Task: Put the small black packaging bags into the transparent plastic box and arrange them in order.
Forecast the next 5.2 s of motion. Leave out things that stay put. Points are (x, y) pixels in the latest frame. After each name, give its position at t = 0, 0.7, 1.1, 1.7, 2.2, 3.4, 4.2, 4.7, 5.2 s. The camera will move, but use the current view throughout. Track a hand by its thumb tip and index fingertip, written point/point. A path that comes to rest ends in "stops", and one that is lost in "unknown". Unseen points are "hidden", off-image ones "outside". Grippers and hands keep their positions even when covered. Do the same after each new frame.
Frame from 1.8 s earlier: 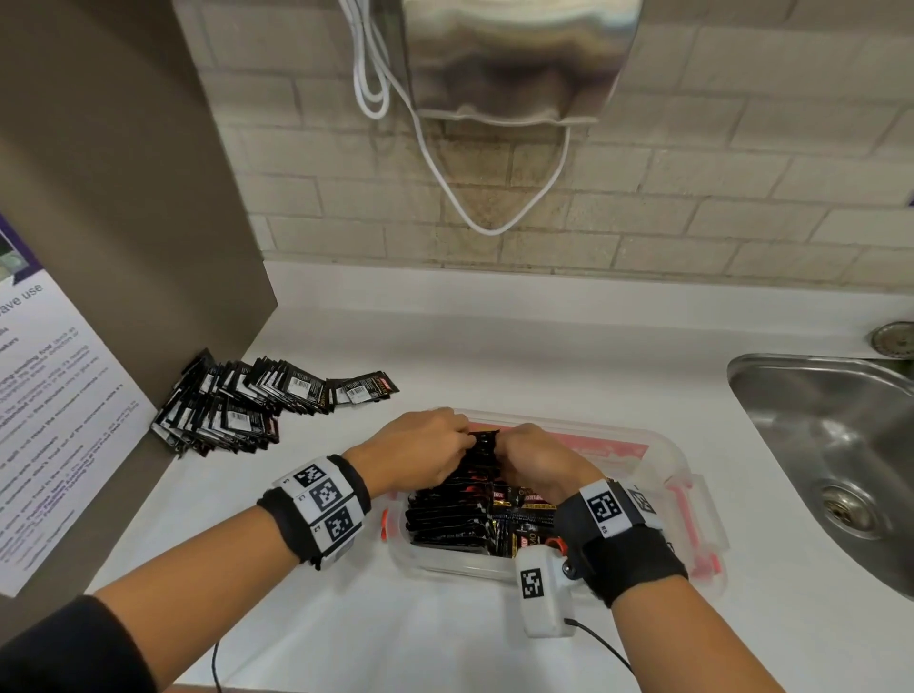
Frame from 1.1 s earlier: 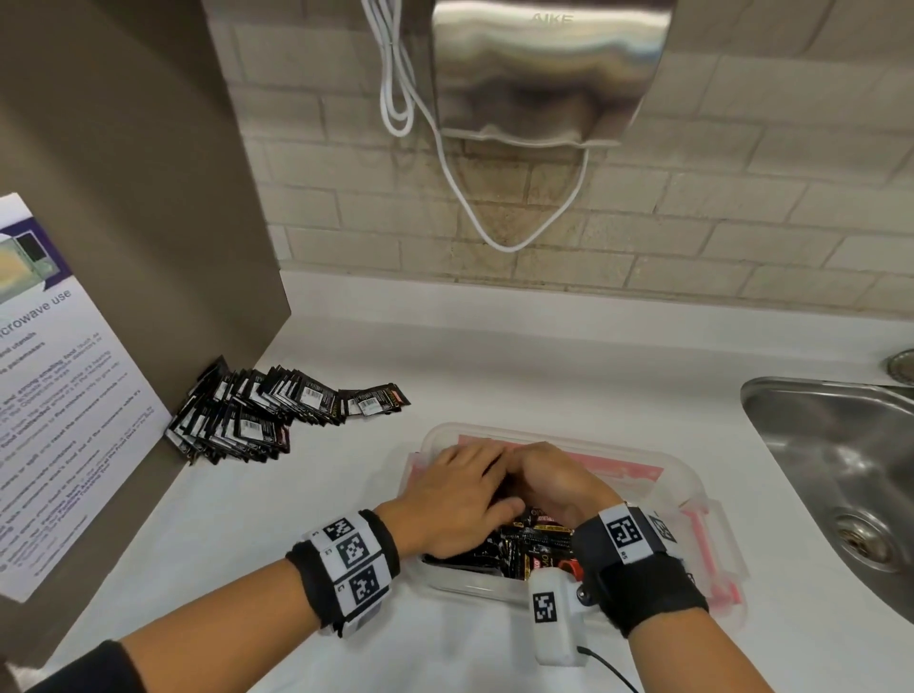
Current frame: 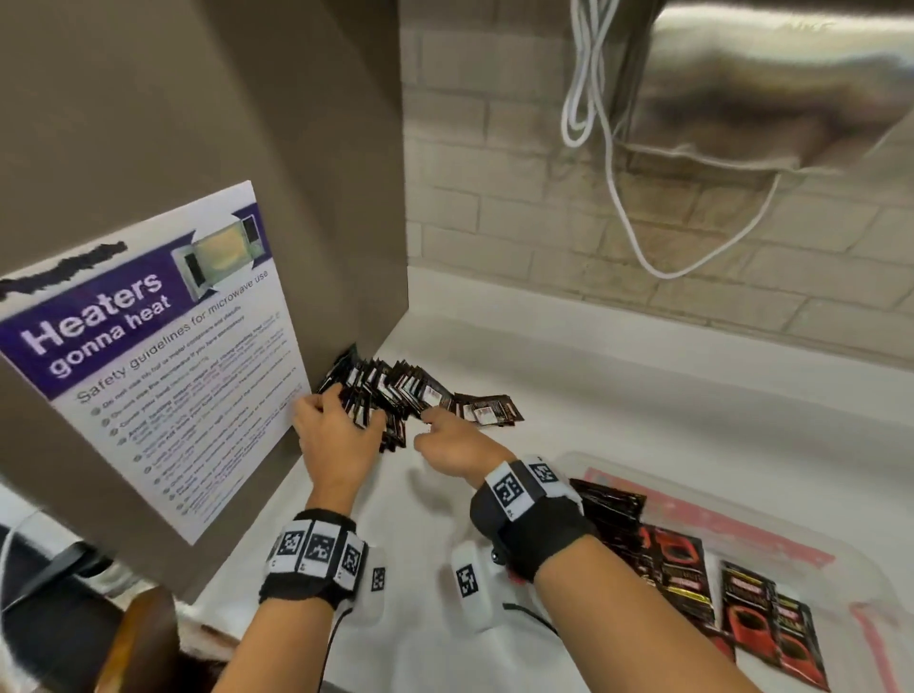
small stack of black sachets: (386, 427) (378, 429) (378, 436) (407, 374) (575, 408) (702, 474) (659, 478) (649, 477) (634, 481)
left hand: (379, 412)/(340, 392) (376, 411)/(337, 390) (380, 422)/(351, 401) (401, 382)/(389, 328) (551, 422)/(565, 361) (627, 505)/(603, 496) (625, 498)/(590, 523) (620, 503)/(606, 519) (613, 509)/(594, 514)
right hand: (418, 440)/(423, 414) (391, 456)/(388, 420) (399, 465)/(382, 428) (419, 368)/(428, 338) (575, 429)/(591, 370) (695, 500)/(707, 449) (661, 509)/(650, 446) (664, 500)/(635, 458) (650, 503)/(630, 466)

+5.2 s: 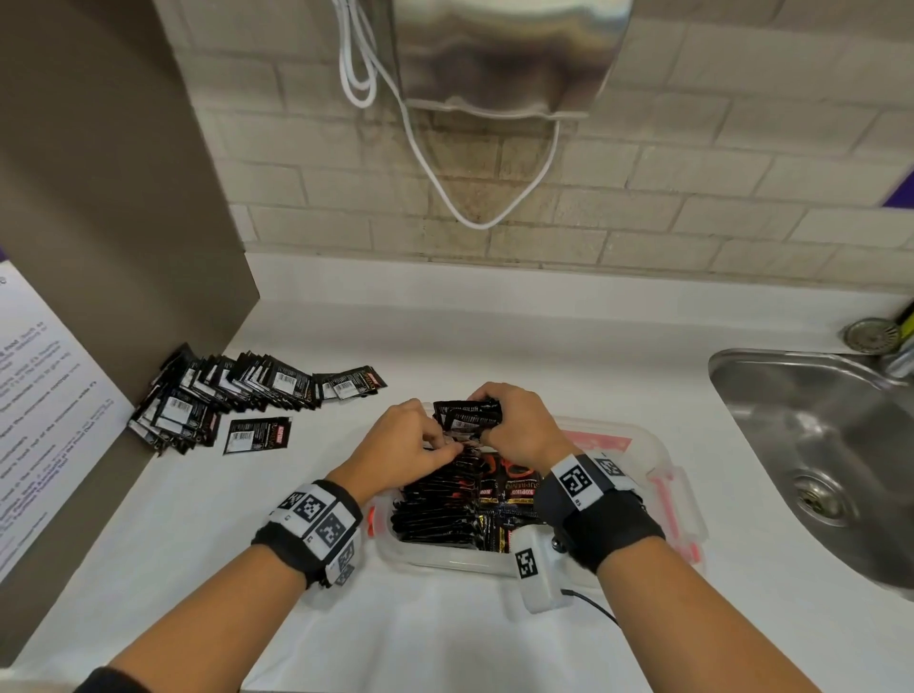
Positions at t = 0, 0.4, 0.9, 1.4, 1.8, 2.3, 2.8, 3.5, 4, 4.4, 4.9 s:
small stack of black sachets: (467, 417) (458, 419) (463, 417) (468, 428) (474, 431) (475, 433) (473, 438) (475, 439) (476, 439) (461, 422) (461, 422)
left hand: (458, 447)/(444, 456) (463, 418)/(424, 458) (456, 430)/(434, 419) (458, 445)/(455, 426) (449, 431)/(453, 434) (446, 443)/(470, 422) (444, 447)/(465, 438) (472, 457)/(468, 444) (499, 485)/(486, 422) (493, 488)/(456, 419) (494, 494)/(461, 426)
right hand: (487, 433)/(467, 405) (480, 435)/(465, 402) (464, 441)/(463, 407) (479, 441)/(466, 409) (494, 466)/(504, 455) (494, 446)/(488, 453) (487, 447)/(476, 461) (489, 455)/(471, 444) (485, 437)/(464, 440) (493, 431)/(483, 441) (481, 432)/(464, 436)

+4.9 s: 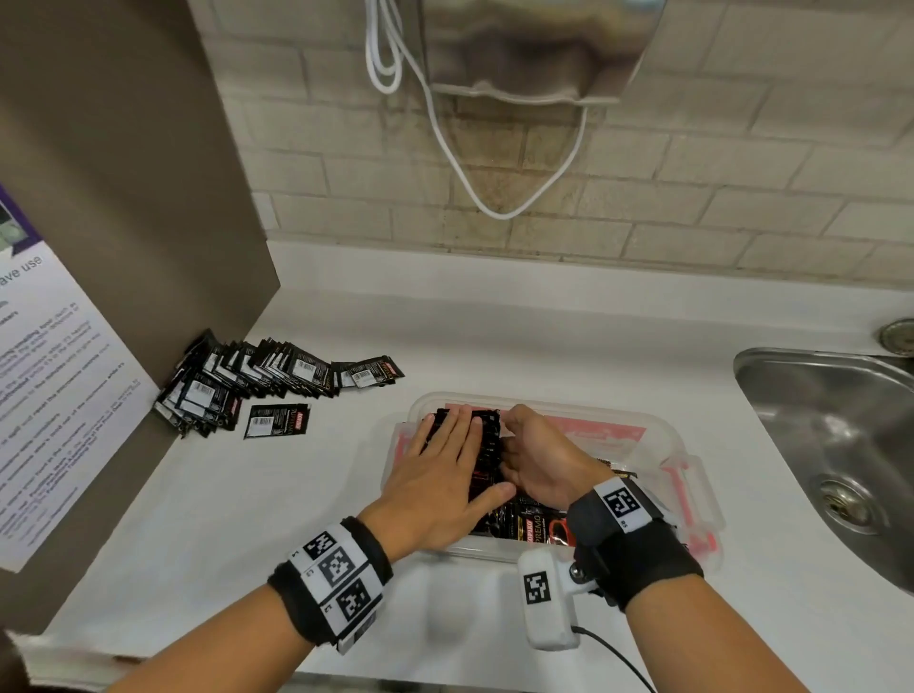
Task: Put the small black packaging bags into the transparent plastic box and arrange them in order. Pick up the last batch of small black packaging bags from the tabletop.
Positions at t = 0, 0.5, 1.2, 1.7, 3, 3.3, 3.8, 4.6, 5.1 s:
loose bunch of black sachets: (197, 400) (197, 400) (197, 400) (197, 400) (190, 399) (188, 406) (194, 400) (193, 402) (232, 360)
flat black sachet with barcode: (276, 420) (276, 420) (276, 420) (276, 420) (264, 418) (276, 418) (277, 424) (253, 418) hidden
left hand: (512, 485)/(479, 417) (505, 481)/(461, 413) (480, 443)/(471, 398) (455, 434)/(454, 397) (216, 417)/(194, 409) (208, 425)/(170, 431) (226, 395)/(177, 421) (217, 401)/(191, 402) (263, 349)/(244, 345)
right hand: (499, 424)/(482, 427) (494, 413)/(492, 419) (498, 400)/(478, 416) (496, 377)/(480, 403) (262, 426)/(272, 408) (273, 461)/(270, 425) (274, 430)/(292, 418) (258, 409)/(263, 418) (256, 395)/(267, 394)

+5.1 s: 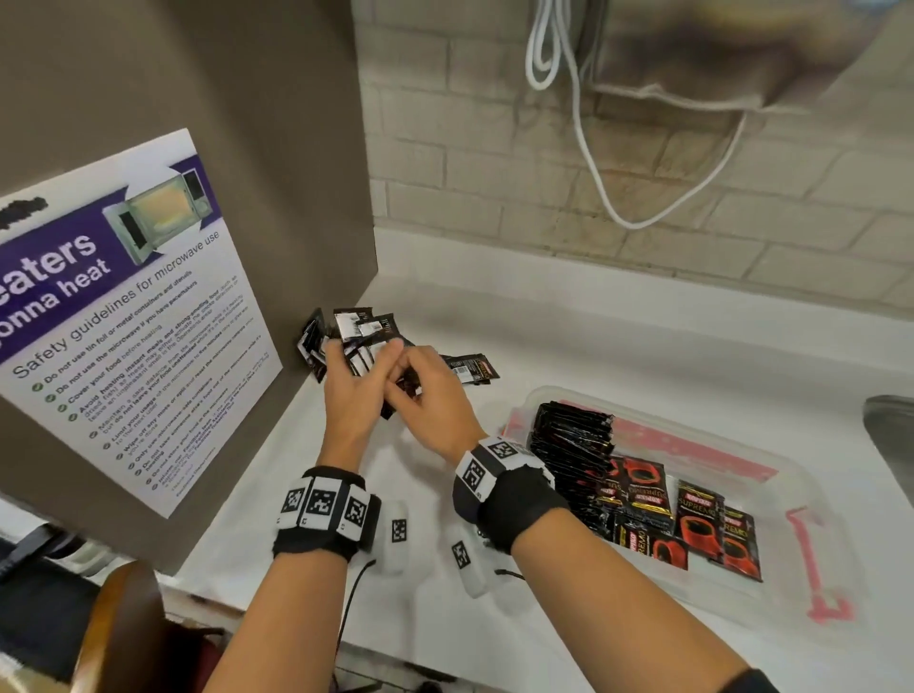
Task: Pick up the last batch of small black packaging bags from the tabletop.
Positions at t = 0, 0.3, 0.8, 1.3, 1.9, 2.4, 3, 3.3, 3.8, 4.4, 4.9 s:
loose bunch of black sachets: (370, 347) (414, 338) (535, 327) (653, 345) (740, 404) (723, 492) (682, 546) (688, 544) (684, 546) stops
left hand: (394, 339)/(369, 331) (423, 337)/(410, 317) (543, 322)/(553, 294) (649, 373)/(643, 355) (719, 445)/(718, 432) (695, 511)/(718, 462) (654, 534)/(632, 495) (679, 542)/(626, 511) (704, 594)/(638, 535) (715, 603)/(655, 526) (705, 604)/(664, 516)
right hand: (383, 383)/(392, 384) (432, 362)/(421, 351) (532, 335)/(535, 273) (599, 410)/(678, 275) (664, 437)/(724, 328) (701, 506)/(706, 452) (679, 519)/(679, 525) (682, 518)/(689, 533) (694, 517)/(692, 531) (690, 501)/(687, 531) (693, 504)/(693, 533)

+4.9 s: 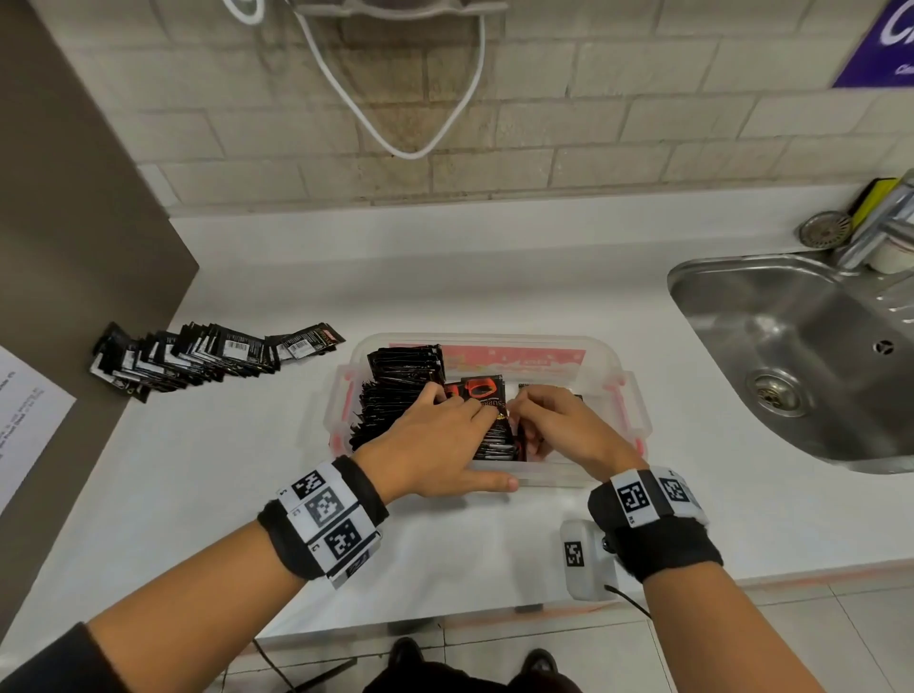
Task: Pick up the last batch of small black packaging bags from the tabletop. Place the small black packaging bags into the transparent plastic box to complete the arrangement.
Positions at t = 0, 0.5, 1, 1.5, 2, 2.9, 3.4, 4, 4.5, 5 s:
thick stack of black sachets: (228, 349) (228, 349) (239, 349) (257, 353) (273, 355) (245, 352) (245, 328) (272, 286) (382, 258) (507, 297)
left hand: (518, 482)/(492, 419) (387, 332)/(393, 313) (237, 359)/(222, 304) (246, 377)/(242, 319) (253, 370)/(240, 349) (216, 377)/(227, 324) (219, 353)/(224, 278) (246, 306)/(257, 255) (383, 326)/(379, 238) (492, 349)/(493, 311)
right hand: (509, 401)/(513, 426) (386, 315)/(395, 333) (207, 302)/(209, 260) (267, 360)/(281, 328) (295, 369)/(283, 335) (230, 382)/(246, 344) (236, 360)/(244, 324) (226, 322)/(225, 277) (333, 285)/(330, 270) (461, 316)/(457, 300)

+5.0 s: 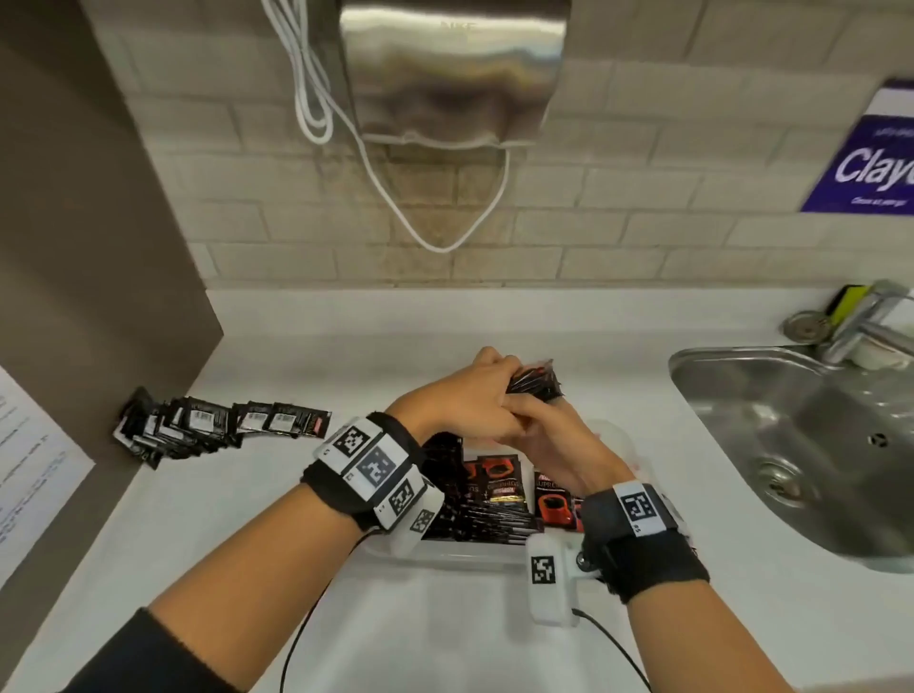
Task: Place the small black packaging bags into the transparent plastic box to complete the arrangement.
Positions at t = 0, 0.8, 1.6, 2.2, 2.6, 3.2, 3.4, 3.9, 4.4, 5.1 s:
thick stack of black sachets: (533, 383) (526, 471) (516, 495) stops
left hand: (520, 433)/(519, 396) (497, 496)/(512, 450) (498, 502)/(505, 464) (502, 494)/(491, 479) (503, 496)/(491, 480) (508, 497)/(492, 478) (510, 496)/(493, 473) (511, 495)/(496, 470) (511, 493)/(497, 463) (508, 495)/(491, 473)
right hand: (493, 400)/(487, 384) (537, 449)/(521, 460) (525, 461)/(526, 494) (524, 465)/(523, 486) (521, 467)/(516, 486) (520, 465)/(515, 487) (520, 464)/(515, 481) (522, 464)/(513, 473) (525, 461)/(517, 474) (530, 456)/(518, 478)

